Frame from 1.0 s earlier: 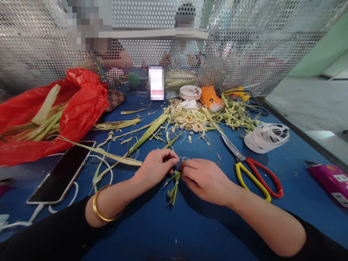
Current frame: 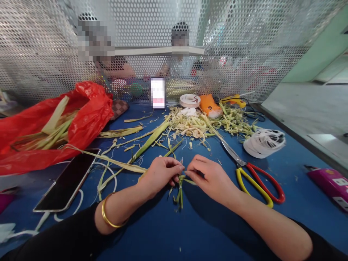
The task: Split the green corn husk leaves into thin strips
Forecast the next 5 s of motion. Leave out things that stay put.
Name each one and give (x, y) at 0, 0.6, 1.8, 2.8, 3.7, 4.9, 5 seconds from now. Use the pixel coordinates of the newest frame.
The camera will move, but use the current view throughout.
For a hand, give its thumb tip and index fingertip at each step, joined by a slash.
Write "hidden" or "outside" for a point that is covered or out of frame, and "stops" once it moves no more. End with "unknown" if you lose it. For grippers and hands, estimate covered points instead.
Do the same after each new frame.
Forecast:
left hand: (186, 168)/(184, 171) (185, 175)/(187, 180) (188, 170)/(186, 172) (189, 174)/(185, 174) (183, 169)/(185, 170) (182, 168)/(183, 170) (181, 166)/(179, 171)
right hand: (189, 172)/(191, 178) (186, 164)/(189, 173) (190, 171)/(190, 173) (195, 168)/(186, 156) (191, 170)/(186, 160) (201, 172)/(196, 175) (204, 174)/(201, 179)

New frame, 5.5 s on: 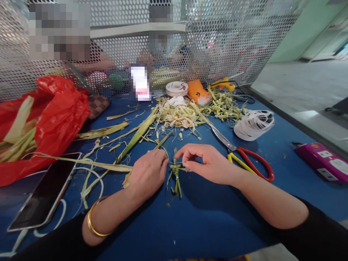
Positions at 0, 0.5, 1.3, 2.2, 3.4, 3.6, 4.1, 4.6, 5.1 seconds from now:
left hand: (165, 159)/(164, 166) (172, 155)/(172, 164) (173, 160)/(171, 168) (178, 166)/(175, 169) (178, 162)/(172, 162) (179, 161)/(173, 162) (175, 165)/(173, 166) (169, 161)/(176, 161) (172, 162)/(176, 163)
right hand: (187, 164)/(191, 169) (180, 163)/(182, 166) (182, 167)/(182, 170) (183, 158)/(175, 153) (180, 162)/(182, 166) (180, 163)/(184, 168) (181, 164)/(176, 165) (181, 165)/(176, 170) (179, 162)/(174, 164)

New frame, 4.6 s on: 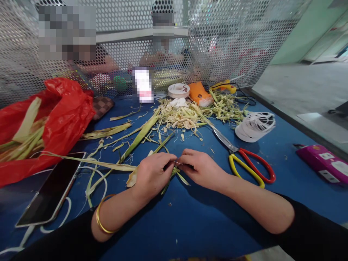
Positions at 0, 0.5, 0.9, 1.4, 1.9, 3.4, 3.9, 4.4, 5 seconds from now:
small woven green corn husk figure: (174, 173) (176, 173) (178, 172) (179, 172) (178, 172) (177, 173) (177, 160) (173, 159) (167, 156)
scissors with red and yellow handles: (239, 154) (239, 154) (239, 154) (239, 154) (239, 154) (239, 154) (239, 154) (239, 154) (231, 153)
left hand: (171, 161)/(178, 162) (175, 162)/(178, 163) (175, 161)/(177, 163) (175, 162)/(178, 164) (174, 160)/(177, 163) (175, 157)/(174, 162) (171, 161)/(179, 151) (178, 160)/(178, 159) (168, 155)/(172, 158)
right hand: (183, 165)/(178, 170) (181, 162)/(176, 164) (184, 159)/(184, 164) (182, 161)/(183, 165) (190, 161)/(190, 167) (179, 163)/(181, 164) (185, 147)/(186, 150) (186, 146)/(186, 149) (225, 150)/(224, 147)

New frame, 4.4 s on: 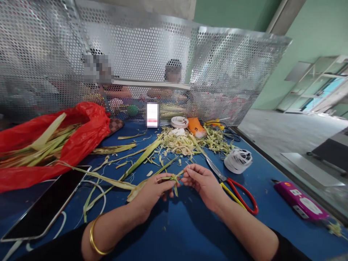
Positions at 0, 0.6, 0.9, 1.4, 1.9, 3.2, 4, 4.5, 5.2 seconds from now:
small woven green corn husk figure: (175, 180) (169, 177) (166, 179) (162, 173) (161, 173) (167, 167) (176, 173) (168, 172) (153, 157)
scissors with red and yellow handles: (228, 183) (222, 181) (224, 183) (230, 205) (195, 210) (197, 159) (191, 174) (171, 195) (199, 176)
left hand: (178, 181)/(178, 181) (170, 175)/(173, 179) (170, 176)/(168, 183) (164, 169)/(165, 174) (165, 169)/(165, 177) (168, 167)/(168, 164) (170, 171)/(165, 162) (173, 173)/(173, 175) (153, 153)/(153, 155)
right hand: (186, 169)/(186, 172) (217, 178)/(216, 175) (236, 195)/(231, 180) (227, 219)/(219, 195) (187, 227)/(186, 210) (184, 169)/(189, 155) (180, 178)/(185, 163) (183, 189)/(172, 180) (193, 184)/(190, 170)

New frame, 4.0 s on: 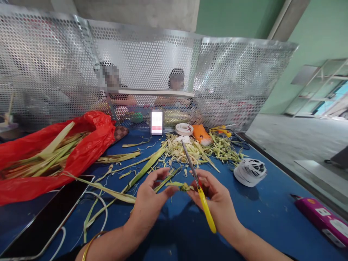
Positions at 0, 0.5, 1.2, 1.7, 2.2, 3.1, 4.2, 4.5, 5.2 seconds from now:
small woven green corn husk figure: (183, 187) (174, 186) (158, 168) (162, 173) (162, 173) (160, 170) (166, 174) (166, 173) (160, 171)
scissors with red and yellow handles: (200, 189) (179, 214) (209, 190) (204, 195) (204, 196) (206, 188) (204, 190) (205, 190) (211, 194)
left hand: (176, 184)/(171, 174) (180, 187)/(179, 188) (158, 165)/(158, 166) (163, 168)/(164, 170) (163, 168)/(163, 170) (159, 166)/(162, 164) (169, 175)/(168, 172) (166, 173)/(165, 168) (160, 173)/(163, 160)
right hand: (187, 193)/(192, 175) (192, 206)/(179, 196) (202, 200)/(198, 183) (197, 206)/(193, 185) (197, 208)/(191, 189) (198, 197)/(199, 181) (197, 204)/(197, 180) (197, 202)/(198, 180) (204, 209)/(199, 183)

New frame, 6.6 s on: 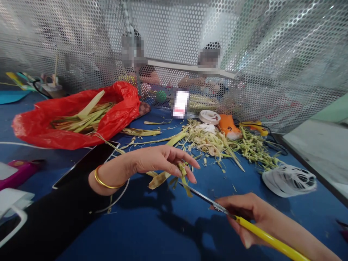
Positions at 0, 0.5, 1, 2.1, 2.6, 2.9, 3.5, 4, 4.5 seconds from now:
small woven green corn husk figure: (182, 173) (182, 171) (183, 171) (183, 172) (180, 161) (183, 156) (206, 179) (205, 183) (204, 185)
scissors with red and yellow handles: (234, 216) (232, 215) (230, 214) (229, 216) (237, 199) (234, 184) (247, 185) stops
left hand: (186, 177)/(201, 169) (185, 175)/(200, 168) (184, 176)/(199, 170) (184, 178)/(199, 171) (186, 152)/(189, 152) (183, 135)/(189, 149) (208, 186)/(212, 164) (206, 186)/(208, 170) (208, 190)/(207, 177)
right hand: (240, 243)/(210, 218) (230, 242)/(213, 222) outside/(208, 212) (230, 240)/(220, 233) (231, 205)/(225, 188) (240, 188)/(233, 176) (213, 181)/(209, 183) (212, 186)/(212, 190) (211, 184)/(210, 184)

